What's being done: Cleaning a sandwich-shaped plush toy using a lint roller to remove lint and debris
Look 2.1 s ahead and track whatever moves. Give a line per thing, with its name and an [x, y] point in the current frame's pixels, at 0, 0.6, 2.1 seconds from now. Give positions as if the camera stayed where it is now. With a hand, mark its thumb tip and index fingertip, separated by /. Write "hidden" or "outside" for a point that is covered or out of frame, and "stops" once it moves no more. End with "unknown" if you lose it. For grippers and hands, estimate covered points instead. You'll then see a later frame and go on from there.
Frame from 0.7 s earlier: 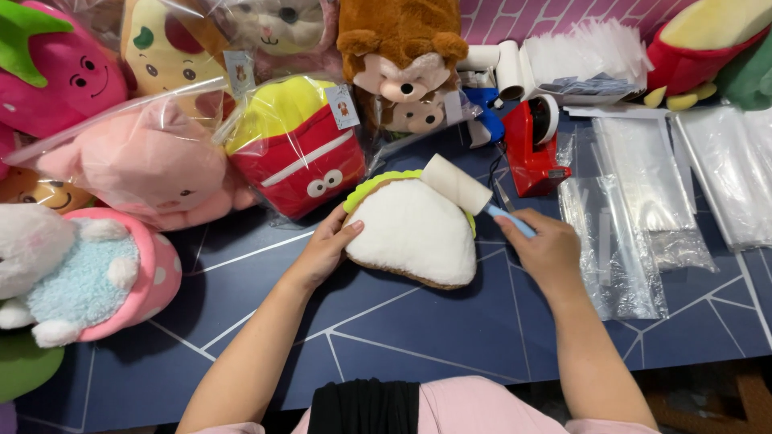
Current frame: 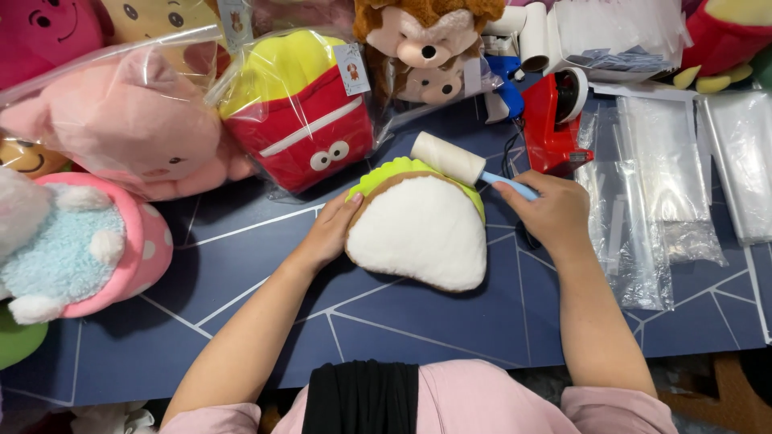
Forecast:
lint roller with blue handle: [458, 163] [462, 186] [406, 242]
sandwich-shaped plush toy: [417, 225] [406, 212] [411, 217]
left hand: [361, 190]/[382, 191] [345, 180]/[362, 176] [351, 186]/[369, 184]
right hand: [497, 186]/[513, 193] [501, 213]/[508, 230] [462, 280]/[450, 264]

